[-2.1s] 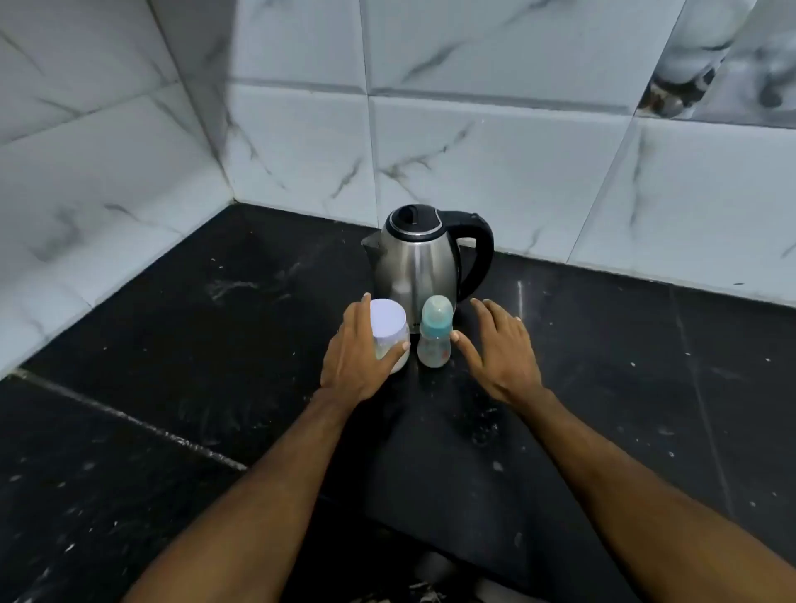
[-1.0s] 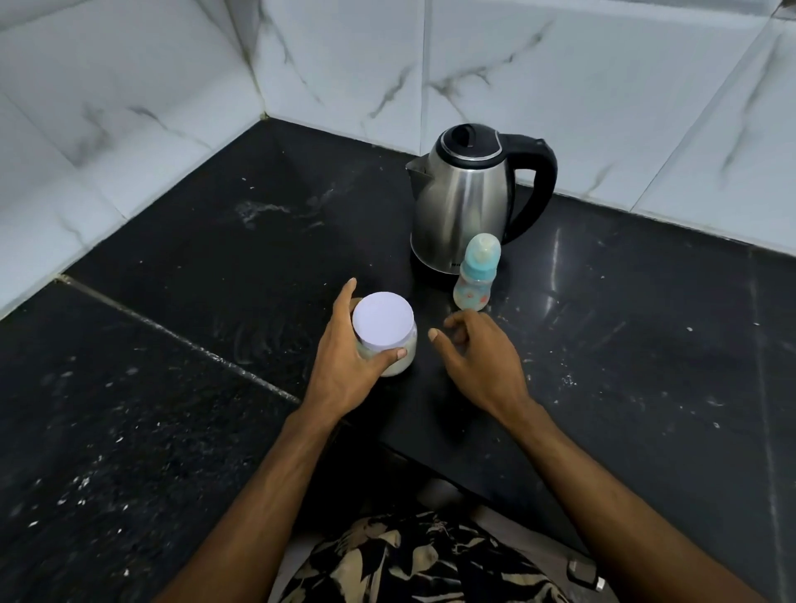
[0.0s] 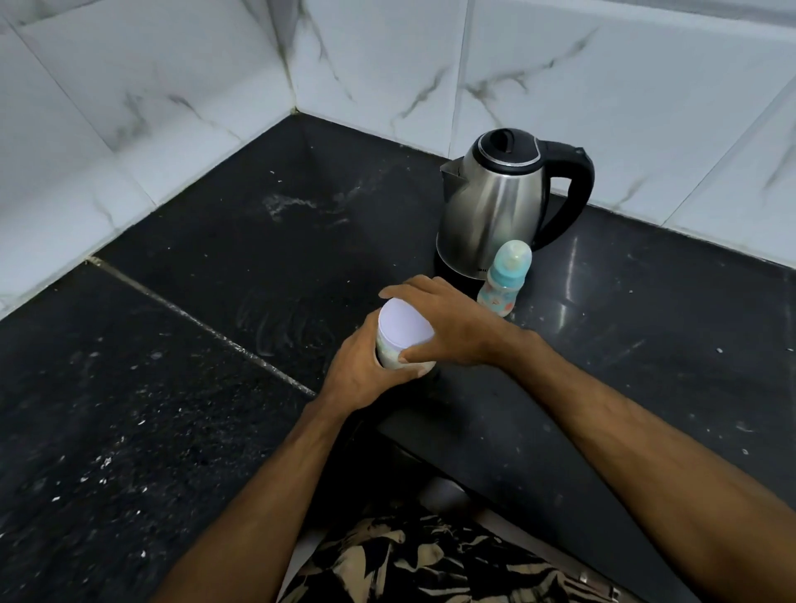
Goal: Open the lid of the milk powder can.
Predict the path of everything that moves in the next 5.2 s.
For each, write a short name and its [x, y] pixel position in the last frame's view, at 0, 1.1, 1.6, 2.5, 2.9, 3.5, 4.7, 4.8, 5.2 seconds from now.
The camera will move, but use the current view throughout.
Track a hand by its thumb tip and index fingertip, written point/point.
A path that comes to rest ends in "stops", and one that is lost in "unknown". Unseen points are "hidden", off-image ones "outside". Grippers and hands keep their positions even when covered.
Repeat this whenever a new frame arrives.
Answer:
right hand: [399, 355]/[381, 289] [396, 354]/[397, 277] [386, 350]/[404, 280] [387, 345]/[394, 276] [394, 347]/[387, 279] [387, 346]/[398, 270] [387, 350]/[395, 271] [391, 351]/[389, 277] [383, 339]/[399, 285]

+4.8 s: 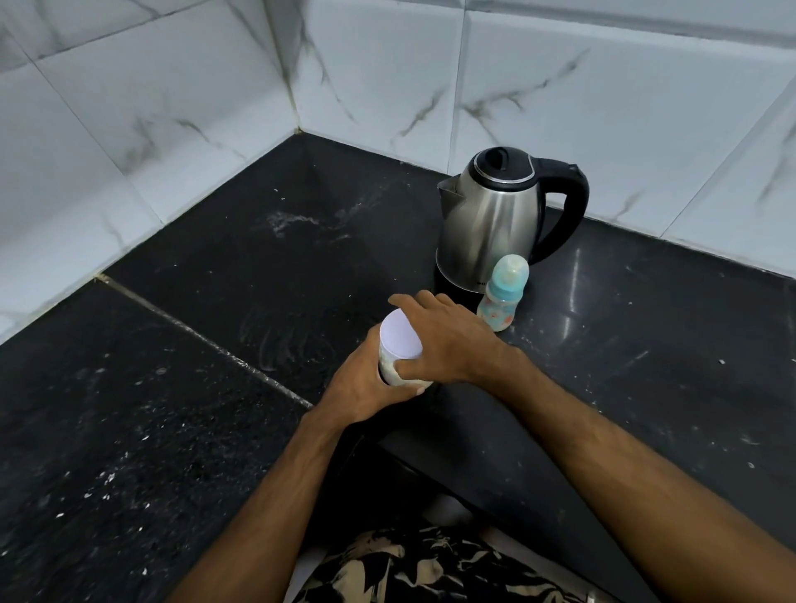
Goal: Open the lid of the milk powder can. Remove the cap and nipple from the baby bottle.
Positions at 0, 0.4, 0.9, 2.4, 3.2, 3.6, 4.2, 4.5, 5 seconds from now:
clear milk powder jar: [392, 366] [398, 370] [409, 351] [413, 352] stops
lavender round lid: [402, 334] [401, 330] [440, 297] [472, 420] stops
patterned baby bottle: [498, 310] [498, 310] [498, 310] [498, 310] [502, 310] [522, 318] [532, 354] stops
clear dome bottle cap: [510, 272] [510, 272] [510, 272] [510, 272] [516, 270] [537, 274] [557, 319] [559, 319] [621, 259]
teal ring with nipple: [505, 290] [505, 290] [505, 290] [505, 290] [514, 285] [535, 289] [548, 335] [549, 334] [550, 328]
left hand: [425, 389]/[399, 327] [425, 390]/[402, 323] [421, 389]/[402, 320] [421, 360]/[393, 309] [500, 283]/[499, 266] [518, 303]/[507, 263] [558, 361]/[547, 320] stops
right hand: [391, 365]/[388, 292] [383, 354]/[398, 300] [421, 319]/[427, 261] [476, 409]/[499, 362] [499, 286]/[525, 247] [514, 291]/[532, 254] [531, 339]/[552, 294] [529, 335]/[551, 295] [595, 269]/[628, 235]

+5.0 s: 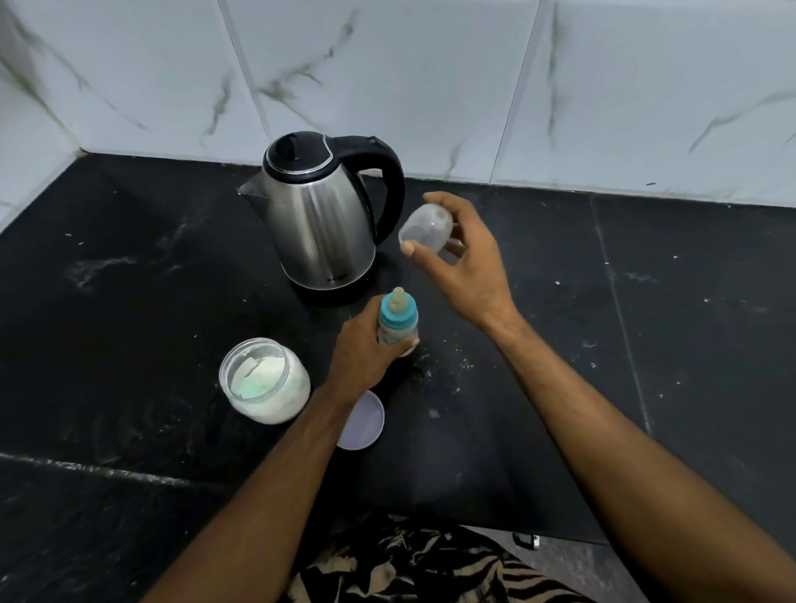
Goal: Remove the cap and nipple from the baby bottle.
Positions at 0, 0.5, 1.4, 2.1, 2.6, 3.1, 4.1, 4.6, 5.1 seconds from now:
patterned baby bottle: [398, 337] [400, 335] [392, 332] [382, 335] [385, 339] [381, 335] [390, 338] stops
clear dome bottle cap: [425, 229] [517, 289] [524, 301] stops
left hand: [418, 340]/[398, 297] [418, 342]/[394, 299] [418, 338]/[396, 301] [398, 328]/[395, 312] [410, 332]/[398, 298] [397, 327]/[393, 312] [412, 342]/[400, 303] stops
right hand: [409, 244]/[430, 201] [494, 294]/[523, 273] [397, 320]/[425, 279] [370, 311]/[380, 274] [371, 322]/[406, 272] [370, 307]/[388, 270] [375, 327]/[401, 274] [381, 320]/[408, 263] [387, 330]/[402, 265]

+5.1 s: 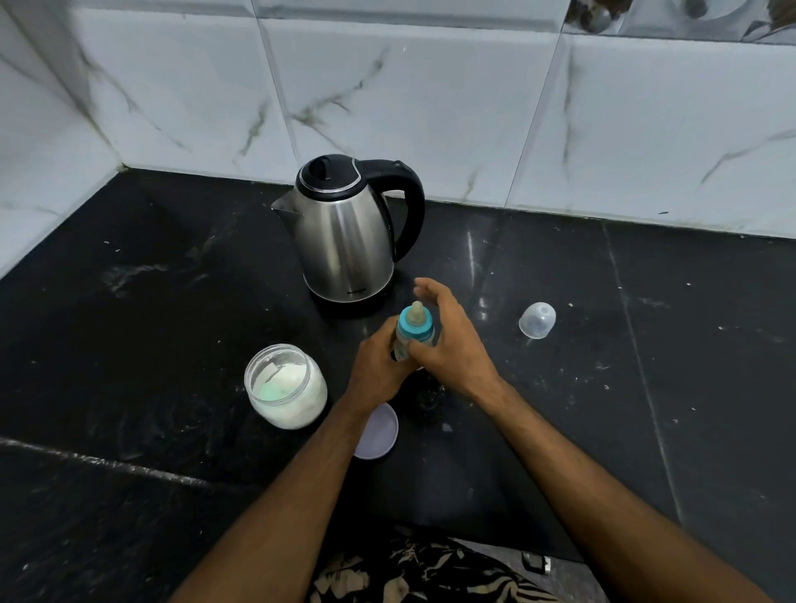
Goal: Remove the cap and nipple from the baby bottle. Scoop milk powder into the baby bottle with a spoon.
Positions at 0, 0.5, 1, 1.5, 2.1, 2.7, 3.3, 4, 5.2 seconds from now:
teal ring with nipple: [415, 317] [416, 317] [415, 317] [415, 316] [415, 316] [415, 314] [438, 299] [520, 359] [531, 381]
left hand: [426, 355]/[415, 321] [426, 355]/[413, 315] [424, 354]/[413, 320] [427, 355]/[415, 317] [426, 354]/[413, 315] [426, 356]/[414, 316] [429, 357]/[414, 317] [430, 358]/[414, 321] [430, 372]/[394, 314]
right hand: [404, 341]/[421, 281] [399, 339]/[429, 275] [396, 336]/[428, 286] [401, 336]/[422, 288] [400, 339]/[428, 288] [398, 335]/[421, 292] [421, 318]/[450, 275] [509, 380]/[521, 323] [466, 384]/[485, 340]

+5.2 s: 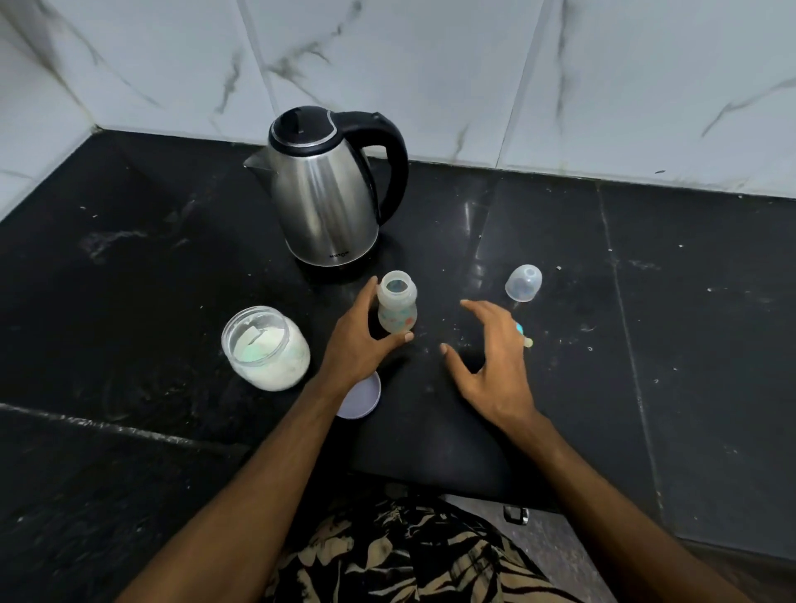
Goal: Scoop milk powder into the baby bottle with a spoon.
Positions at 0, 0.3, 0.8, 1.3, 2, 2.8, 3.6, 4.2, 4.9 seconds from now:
clear milk powder jar: [266, 349] [266, 349] [266, 349] [261, 351] [266, 364] [263, 368] [262, 367] [268, 363] [268, 363]
small mint green scoop: [251, 351] [251, 351] [251, 351] [248, 348] [258, 368] [249, 371] [255, 382] [248, 368] [249, 361]
left hand: [412, 335]/[376, 278] [366, 370]/[345, 325] [296, 396]/[292, 393] [292, 373]/[244, 320] [304, 391]/[246, 333] [298, 390]/[242, 341] stops
right hand: [446, 346]/[466, 301] [394, 382]/[401, 341] [318, 369]/[322, 339] [252, 328]/[247, 328] [291, 361]/[299, 371] [270, 359]/[271, 356] [262, 367]/[264, 366] [268, 352]/[268, 356] [273, 341]/[279, 347]

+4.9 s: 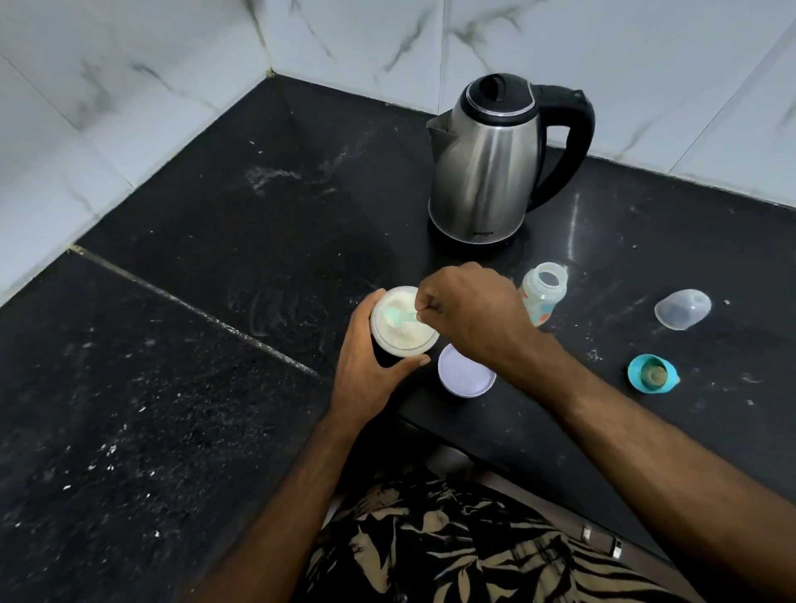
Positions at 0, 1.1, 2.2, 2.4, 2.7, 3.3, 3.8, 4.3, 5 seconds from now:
right hand: [427, 302]/[429, 309] [425, 316]/[425, 314] [426, 309]/[427, 309] [420, 319]/[421, 318] [427, 313]/[427, 310] [432, 308]/[429, 310] [428, 306]/[425, 308] [421, 305]/[419, 305] [412, 313]/[409, 307]

